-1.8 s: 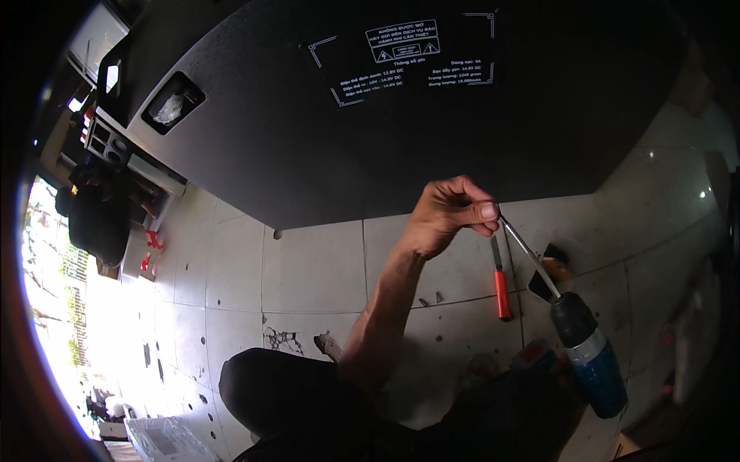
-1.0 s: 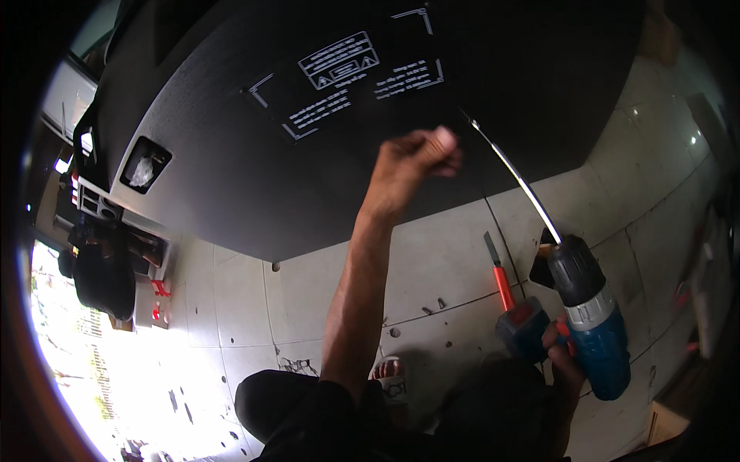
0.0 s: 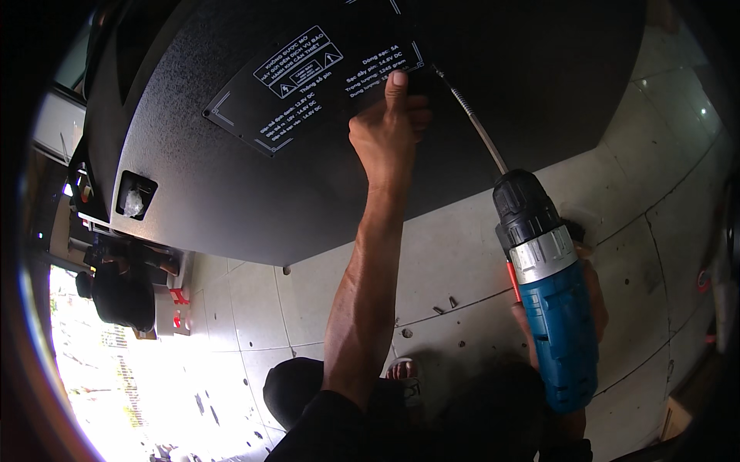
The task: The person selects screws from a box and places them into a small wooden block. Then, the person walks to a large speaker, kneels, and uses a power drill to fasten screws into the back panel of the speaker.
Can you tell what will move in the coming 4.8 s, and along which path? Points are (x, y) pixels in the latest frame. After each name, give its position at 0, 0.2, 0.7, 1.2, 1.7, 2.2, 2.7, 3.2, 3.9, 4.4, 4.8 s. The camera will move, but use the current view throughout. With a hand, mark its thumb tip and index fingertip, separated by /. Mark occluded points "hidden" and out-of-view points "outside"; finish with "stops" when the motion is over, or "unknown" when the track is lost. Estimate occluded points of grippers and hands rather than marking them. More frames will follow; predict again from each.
blue cordless power drill: (550, 283) (550, 284) (548, 282) (547, 283) (548, 285) (541, 286) (540, 282) (538, 268) (527, 260) (527, 254) (588, 239)
left hand: (400, 72)/(419, 105) (396, 72)/(419, 100) (394, 69)/(429, 83) (393, 73)/(430, 81) unknown
right hand: (525, 299)/(561, 267) (528, 301)/(562, 270) (528, 297)/(564, 265) (528, 297)/(564, 263) (523, 304)/(556, 271) (522, 302)/(556, 269) (516, 300)/(551, 269) (509, 282)/(541, 249) (526, 275)/(545, 243) (575, 253)/(595, 271) (639, 263)/(653, 273)

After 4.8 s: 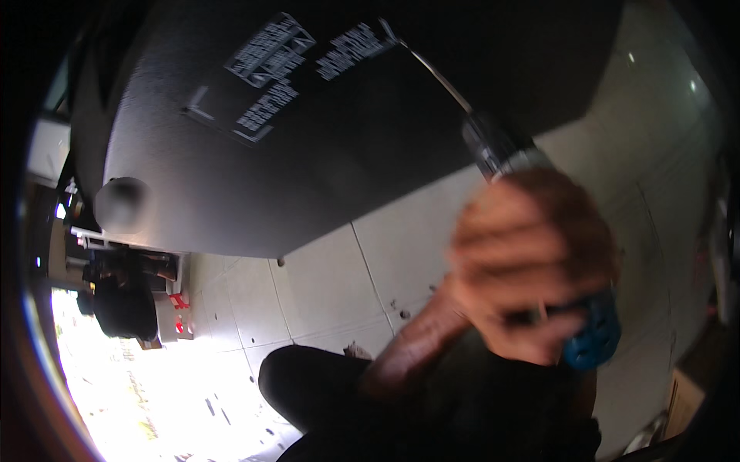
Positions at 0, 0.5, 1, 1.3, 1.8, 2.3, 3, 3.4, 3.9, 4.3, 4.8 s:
blue cordless power drill: (534, 214) (663, 335) (636, 324) (628, 310) (555, 296) (540, 306) (501, 328) (509, 325) (526, 310) (505, 326) (505, 341)
small black screw: hidden hidden hidden hidden hidden (354, 228) (292, 250) (258, 248) stops
left hand: (525, 349)/(547, 236) (537, 242)/(536, 240) (535, 238)/(532, 230) (530, 234)/(532, 228) (410, 270)/(410, 266) (349, 235)/(354, 225) (281, 245)/(283, 241) (252, 248)/(257, 241) (248, 244)/(255, 237) (253, 250)/(253, 239) (250, 246)/(250, 225)
right hand: (609, 230)/(625, 239) (632, 354)/(642, 330) (605, 348)/(616, 327) (597, 341)/(609, 319) (532, 343)/(536, 318) (509, 349)/(516, 327) (473, 366)/(478, 340) (473, 357)/(481, 328) (514, 349)/(499, 320) (479, 363)/(479, 329) (463, 368)/(495, 312)

